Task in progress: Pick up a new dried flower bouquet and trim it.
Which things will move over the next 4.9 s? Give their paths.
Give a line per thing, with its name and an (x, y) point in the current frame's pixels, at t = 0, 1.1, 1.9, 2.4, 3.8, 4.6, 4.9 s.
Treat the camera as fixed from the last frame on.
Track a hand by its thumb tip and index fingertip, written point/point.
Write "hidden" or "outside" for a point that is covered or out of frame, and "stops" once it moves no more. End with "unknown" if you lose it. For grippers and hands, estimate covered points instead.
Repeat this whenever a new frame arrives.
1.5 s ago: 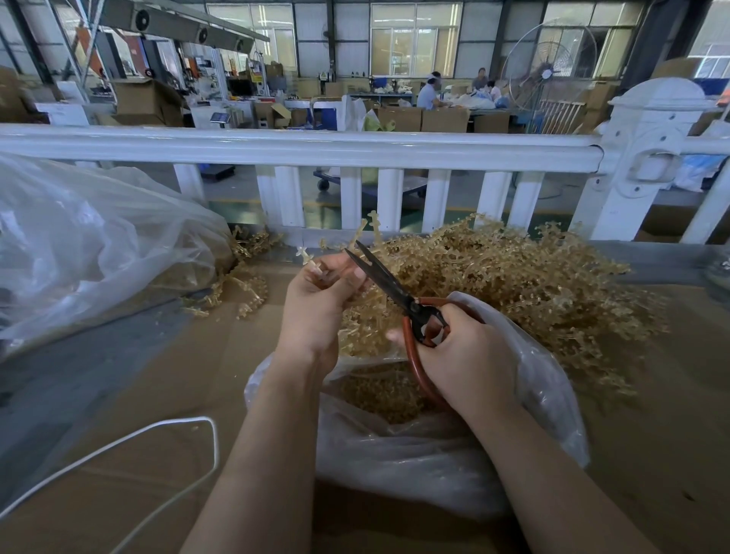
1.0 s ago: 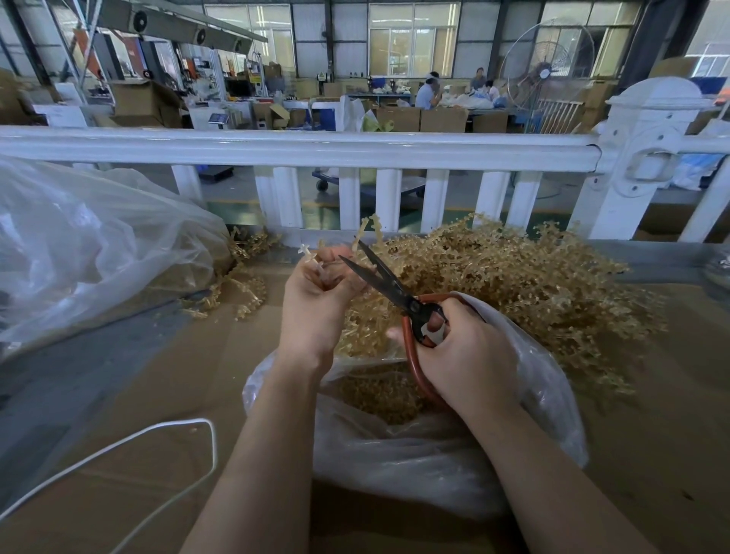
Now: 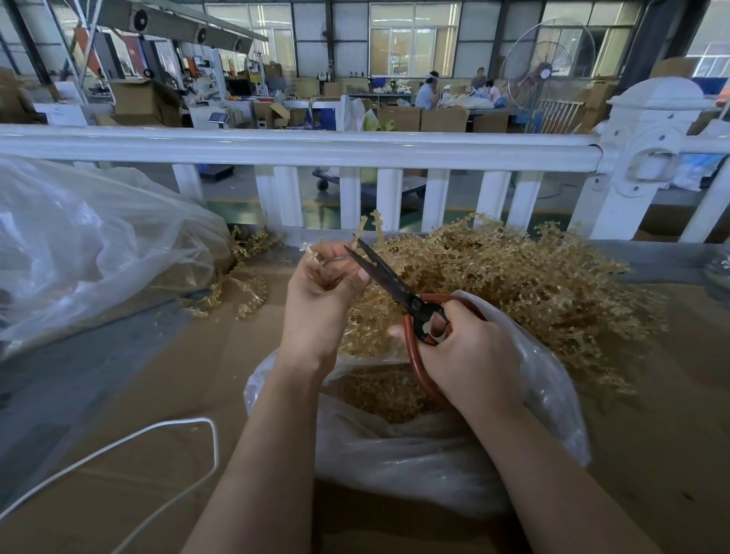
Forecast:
golden dried flower sprig: (347, 259) (355, 271) (336, 255) (339, 255) (347, 258) (350, 262) (365, 277)
left hand: (367, 275)/(355, 254) (366, 270)/(372, 273) (343, 265)/(349, 253) (352, 270)/(354, 257) (359, 272)/(364, 260) (354, 273)/(366, 262) (365, 269)/(369, 267)
right hand: (398, 322)/(441, 343) (397, 323)/(425, 341) (389, 331)/(420, 329) (397, 325)/(428, 333) stops

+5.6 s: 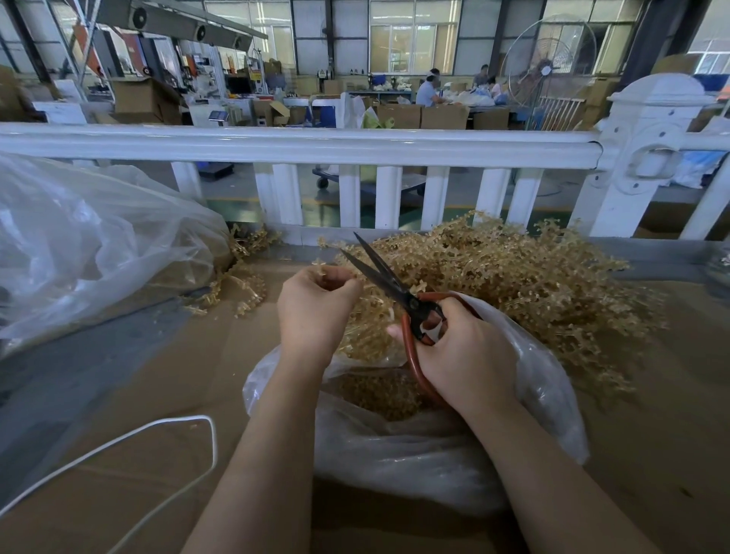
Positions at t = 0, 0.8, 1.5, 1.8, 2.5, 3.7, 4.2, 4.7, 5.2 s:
golden dried flower sprig: (363, 299) (317, 280) (350, 292) (355, 291) (367, 295) (373, 294) (374, 305) stops
left hand: (356, 281)/(357, 283) (288, 242)/(278, 246) (348, 278)/(352, 271) (350, 279)/(358, 261) (368, 286)/(371, 277) (378, 280)/(380, 276) (375, 284)/(379, 279) stops
right hand: (389, 321)/(419, 315) (389, 324)/(429, 313) (380, 339)/(417, 325) (379, 339)/(420, 327) (382, 337)/(420, 321) (383, 328)/(435, 318) (383, 331)/(429, 317) (384, 330)/(432, 322) (382, 329)/(431, 324)

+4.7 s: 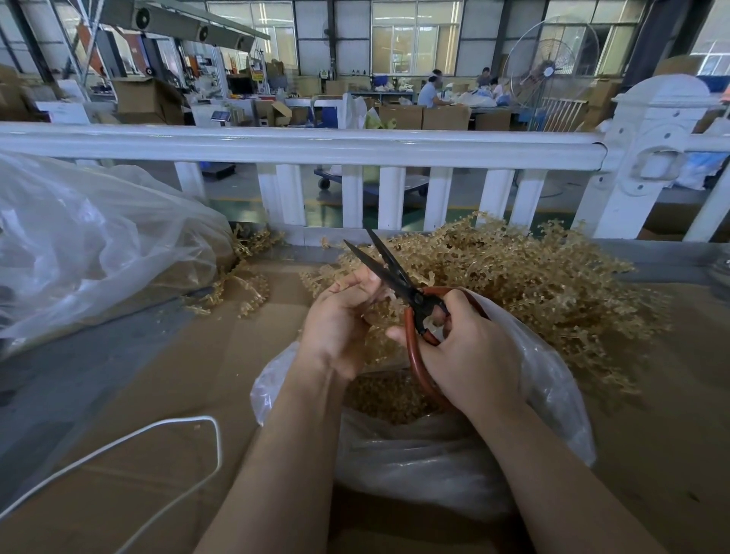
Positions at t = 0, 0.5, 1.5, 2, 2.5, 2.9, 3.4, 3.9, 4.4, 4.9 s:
red-handled scissors: (416, 298) (417, 300) (415, 304) (416, 303) (417, 304) (421, 297) (438, 287) (450, 284) (455, 281) (444, 284)
golden dried flower sprig: (382, 304) (382, 305) (381, 307) (380, 306) (383, 303) (386, 307) (399, 299) (405, 298) stops
left hand: (385, 282)/(393, 287) (385, 281)/(387, 284) (383, 288)/(381, 283) (385, 290)/(387, 283) (382, 283)/(383, 277) (393, 281)/(393, 271) (407, 313)/(394, 294) (409, 320)/(400, 300) (401, 302)/(404, 291) (416, 304)/(414, 295)
right hand: (389, 331)/(437, 322) (387, 329)/(436, 325) (387, 335)/(435, 330) (388, 332)/(434, 329) (388, 334)/(434, 336) (399, 319)/(411, 329) (415, 306)/(419, 325) (420, 299)/(424, 317) (428, 296)/(434, 324) (414, 304)/(416, 316)

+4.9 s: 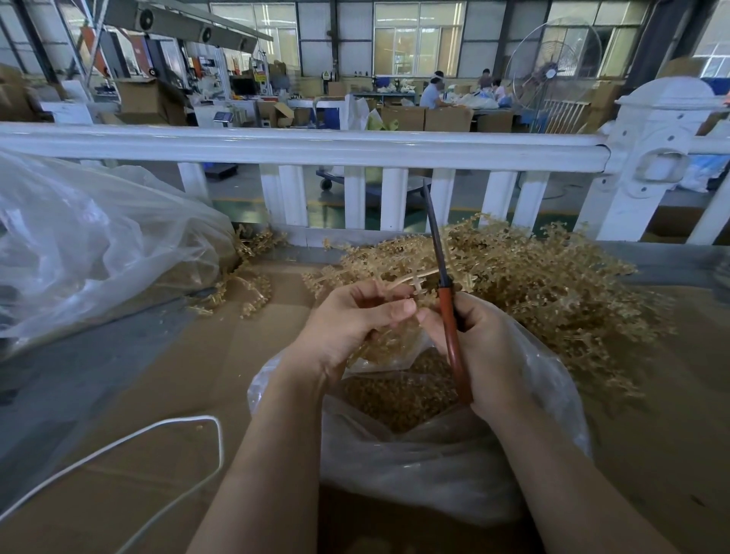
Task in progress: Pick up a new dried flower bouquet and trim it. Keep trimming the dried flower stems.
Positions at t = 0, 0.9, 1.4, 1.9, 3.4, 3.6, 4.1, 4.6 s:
red-handled scissors: (446, 287) (446, 286) (446, 283) (449, 282) (496, 273) stops
golden dried flower sprig: (406, 297) (401, 286) (365, 273) (394, 265) (308, 276) (309, 276) (316, 283) (249, 260)
left hand: (418, 306)/(416, 298) (385, 274)/(389, 280) (330, 270)/(346, 283) (370, 259)/(376, 261) (287, 263)/(281, 270) (293, 262)/(286, 269) (298, 262)/(295, 274) (230, 264)/(241, 256)
right hand: (416, 306)/(418, 318) (416, 306)/(423, 321) (408, 311)/(416, 309) (411, 309)/(423, 308) (462, 291)/(460, 311) (459, 289)/(453, 302) stops

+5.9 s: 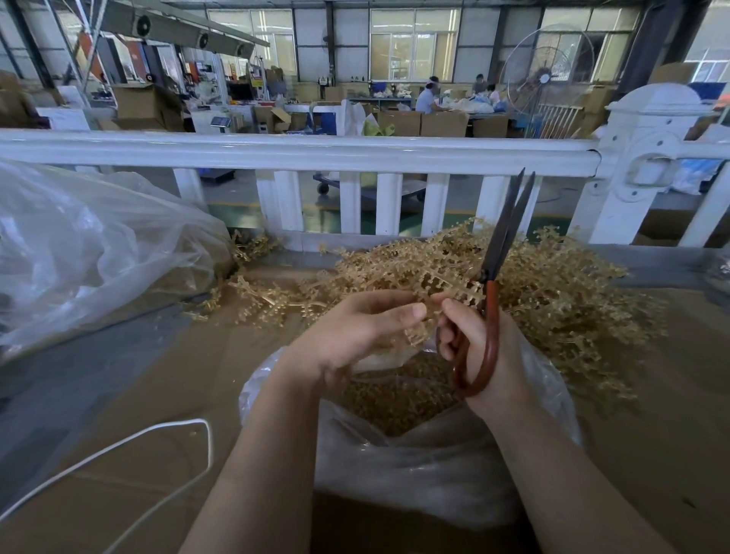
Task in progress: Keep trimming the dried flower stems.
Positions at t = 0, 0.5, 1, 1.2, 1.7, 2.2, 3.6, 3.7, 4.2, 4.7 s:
red-handled scissors: (488, 280) (490, 279) (489, 279) (487, 276) (464, 286) (456, 285) (408, 308) stops
golden dried flower sprig: (429, 307) (416, 349) (390, 352) (384, 352) (392, 337) (388, 351) (358, 342) stops
left hand: (425, 307)/(429, 304) (440, 334)/(437, 334) (403, 315)/(390, 317) (397, 325)/(385, 331) (412, 293)/(410, 304) (417, 294)/(409, 321) (365, 283)/(360, 292) (364, 284)/(361, 291) (365, 282)/(361, 288) (366, 282)/(367, 285)
right hand: (443, 302)/(427, 301) (437, 301)/(427, 300) (443, 293)/(433, 302) (449, 289)/(434, 295) (423, 302)/(419, 315) (411, 320)/(418, 311) (384, 338)/(416, 325) (382, 336)/(414, 325) (383, 339)/(419, 342) (386, 337)/(425, 344)

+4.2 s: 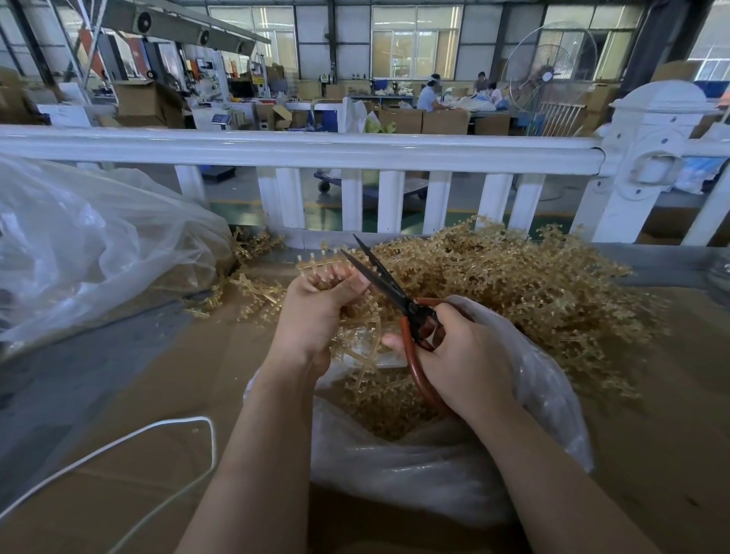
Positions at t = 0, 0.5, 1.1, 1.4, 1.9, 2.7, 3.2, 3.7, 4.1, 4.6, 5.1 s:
left hand: (368, 279)/(364, 284) (369, 278)/(370, 282) (370, 281)/(377, 279) (369, 282)/(376, 279) (362, 288)/(374, 299) (360, 274)/(366, 291) (362, 283)/(372, 291) (370, 289)/(380, 292) (363, 278)/(374, 284) (374, 290)/(381, 294) (375, 293)/(378, 302)

